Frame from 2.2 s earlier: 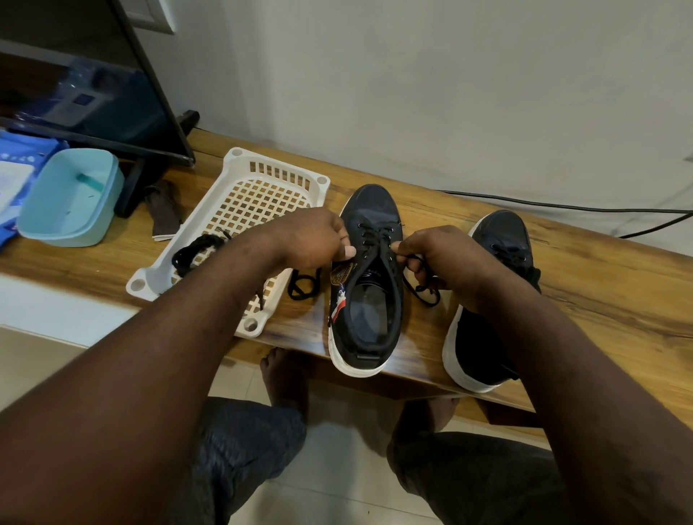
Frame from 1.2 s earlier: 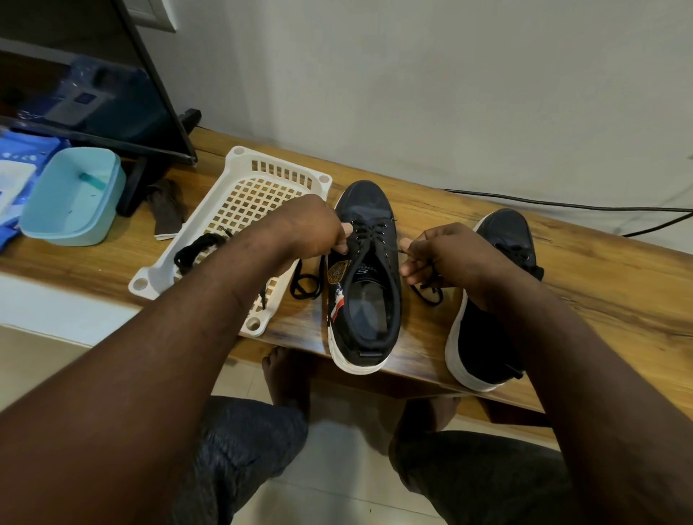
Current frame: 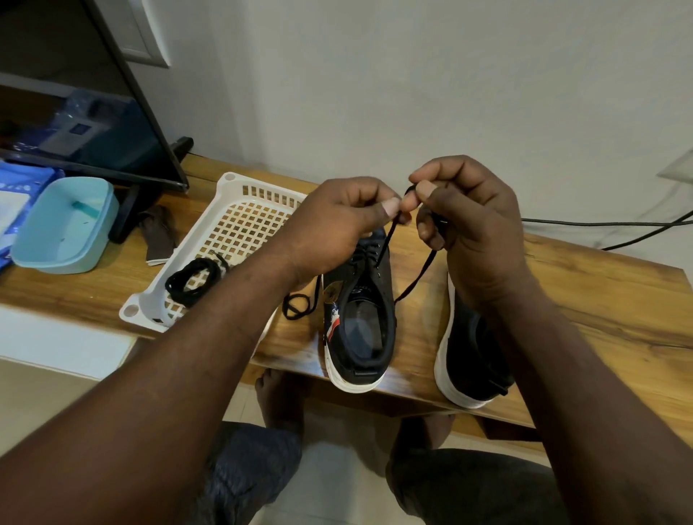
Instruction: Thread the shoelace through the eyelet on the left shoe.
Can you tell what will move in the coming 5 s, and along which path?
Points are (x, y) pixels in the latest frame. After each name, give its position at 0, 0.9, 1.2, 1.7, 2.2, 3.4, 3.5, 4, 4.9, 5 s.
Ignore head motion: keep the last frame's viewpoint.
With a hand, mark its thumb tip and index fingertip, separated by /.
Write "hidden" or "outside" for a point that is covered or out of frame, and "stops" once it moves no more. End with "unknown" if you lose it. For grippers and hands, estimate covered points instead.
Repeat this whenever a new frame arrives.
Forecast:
black shoelace: (392, 227) (390, 202) (385, 202) (386, 248) (358, 257) (352, 265) stops
left hand: (390, 206)/(401, 213) (379, 204)/(382, 211) (354, 233)/(341, 214) (347, 275)/(346, 271) (334, 275)/(339, 270) (333, 274)/(340, 271) (333, 275)/(340, 273) (333, 275)/(341, 271) (337, 279)/(337, 276) (337, 280)/(338, 275)
right hand: (427, 189)/(417, 180) (413, 198)/(402, 193) (448, 194)/(407, 182) (390, 211)/(384, 216) (370, 251)/(374, 259) (358, 267)/(359, 275) (358, 265)/(359, 275) (363, 264)/(361, 271) (362, 257)/(364, 270) (359, 257)/(361, 270)

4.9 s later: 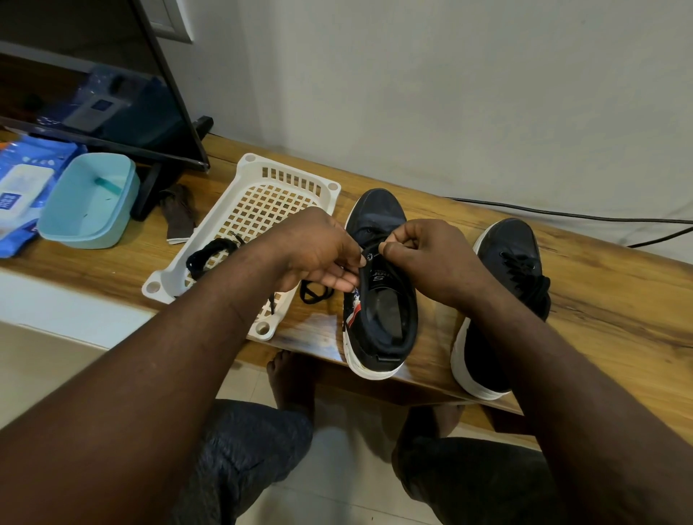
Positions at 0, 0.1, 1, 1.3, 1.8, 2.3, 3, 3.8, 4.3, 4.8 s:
black shoelace: (375, 250) (373, 250) (371, 248) (376, 242) (381, 250) (380, 251) (372, 258) (368, 263) (366, 261) (368, 257)
left hand: (358, 264)/(357, 262) (358, 265)/(358, 261) (359, 258)/(364, 259) (319, 251)/(318, 262) (369, 259)/(373, 258) (369, 263)/(374, 258) (353, 268)/(349, 271) (357, 274)/(349, 280) (366, 251)/(362, 251) (386, 225)/(381, 226)
right hand: (384, 243)/(385, 256) (381, 243)/(382, 256) (377, 250)/(381, 249) (384, 251)/(390, 236) (391, 254)/(401, 237) (383, 273)/(395, 227) (383, 273)/(398, 237) (385, 276)/(399, 239) (384, 276)/(398, 239) (394, 275)/(407, 247)

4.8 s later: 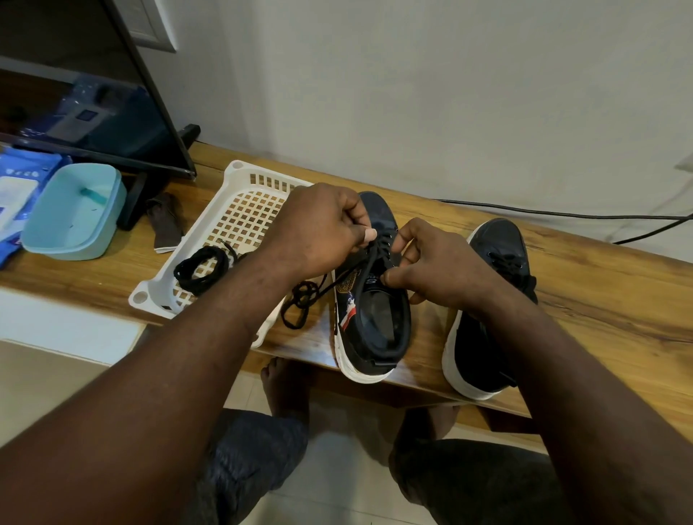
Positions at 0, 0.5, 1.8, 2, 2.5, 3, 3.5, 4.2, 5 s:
black shoelace: (355, 261) (357, 265) (418, 236) (414, 236) (404, 216) (405, 207) (383, 206) (387, 220) (364, 253)
left hand: (372, 228)/(368, 230) (396, 203)/(409, 196) (384, 234)/(389, 245) (389, 230)/(393, 243) (388, 216)/(389, 231) (376, 201)/(388, 197) (334, 209)/(331, 216) (379, 204)/(371, 220) (368, 236)/(360, 243)
right hand: (383, 278)/(394, 249) (371, 238)/(384, 250) (459, 201)/(454, 200) (428, 211)/(459, 191) (417, 210)/(409, 234) (441, 195)/(425, 208) (427, 205)/(412, 215) (409, 219)/(404, 230) (376, 274)/(396, 260)

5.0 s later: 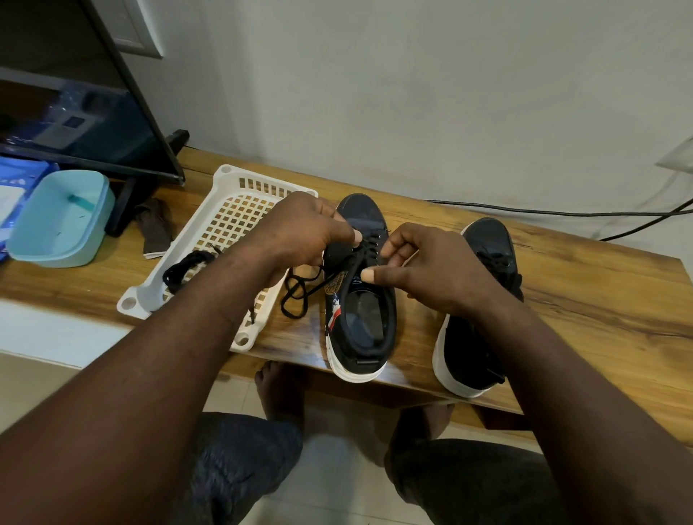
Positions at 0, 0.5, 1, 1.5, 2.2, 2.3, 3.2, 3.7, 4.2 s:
black shoelace: (352, 254) (380, 259) (385, 256) (391, 259) (399, 266) (401, 273) (394, 266) (391, 265) (382, 258)
left hand: (356, 238)/(348, 244) (378, 254)/(376, 260) (381, 250)/(375, 264) (386, 257)/(380, 267) (379, 257)/(375, 264) (377, 256)/(376, 263) (376, 248)/(366, 261) (379, 239)/(375, 243) (369, 242)/(376, 235)
right hand: (364, 276)/(383, 261) (397, 277)/(399, 271) (409, 267)/(399, 266) (410, 265)/(398, 265) (410, 274)/(412, 275) (415, 283)/(414, 281) (411, 269)/(407, 272) (403, 265)/(399, 269) (388, 267)/(394, 276)

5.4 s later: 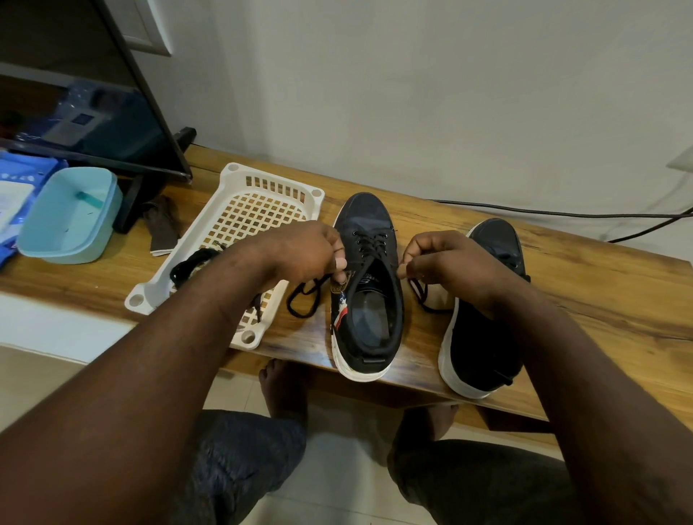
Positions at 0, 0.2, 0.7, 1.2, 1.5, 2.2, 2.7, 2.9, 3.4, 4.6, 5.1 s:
black shoelace: (371, 249) (371, 249) (372, 247) (373, 246) (388, 248) (418, 201) (462, 145) (470, 151) outside outside outside
left hand: (333, 265)/(343, 270) (330, 267)/(339, 272) (348, 252)/(350, 261) (349, 244)/(350, 252) (351, 234)/(363, 232) (401, 152)/(420, 147) (437, 116)/(465, 90) (460, 72)/(462, 64) outside unknown
right hand: (404, 271)/(405, 275) (403, 271)/(408, 270) (395, 267)/(402, 278) (402, 268)/(407, 278) (412, 246)/(404, 240) (457, 163)/(452, 153) (515, 120)/(496, 79) (532, 119)/(533, 43) outside outside unknown

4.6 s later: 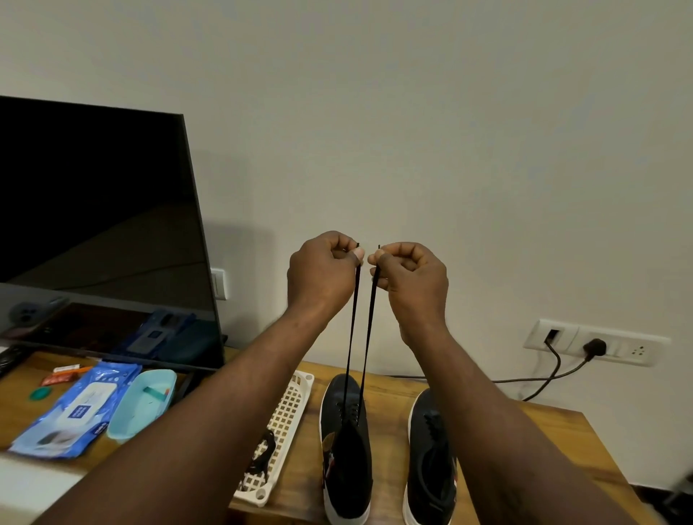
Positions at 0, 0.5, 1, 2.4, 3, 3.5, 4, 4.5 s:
black shoelace: (368, 314) (369, 312) (369, 311) (360, 389) (364, 390) (364, 395) (364, 400) (354, 397)
left hand: (357, 247)/(359, 250) (360, 242)/(360, 245) (363, 241)/(363, 243) (375, 349)/(373, 352) (371, 360)/(372, 360) (367, 371)/(369, 359) (366, 366)/(365, 360) (368, 377)/(364, 362)
right hand: (384, 255)/(384, 248) (380, 246)/(376, 243) (383, 246)/(379, 242) (366, 362)/(365, 359) (376, 365)/(371, 372) (378, 364)/(375, 366) (374, 367)/(371, 352) (371, 370)/(370, 360)

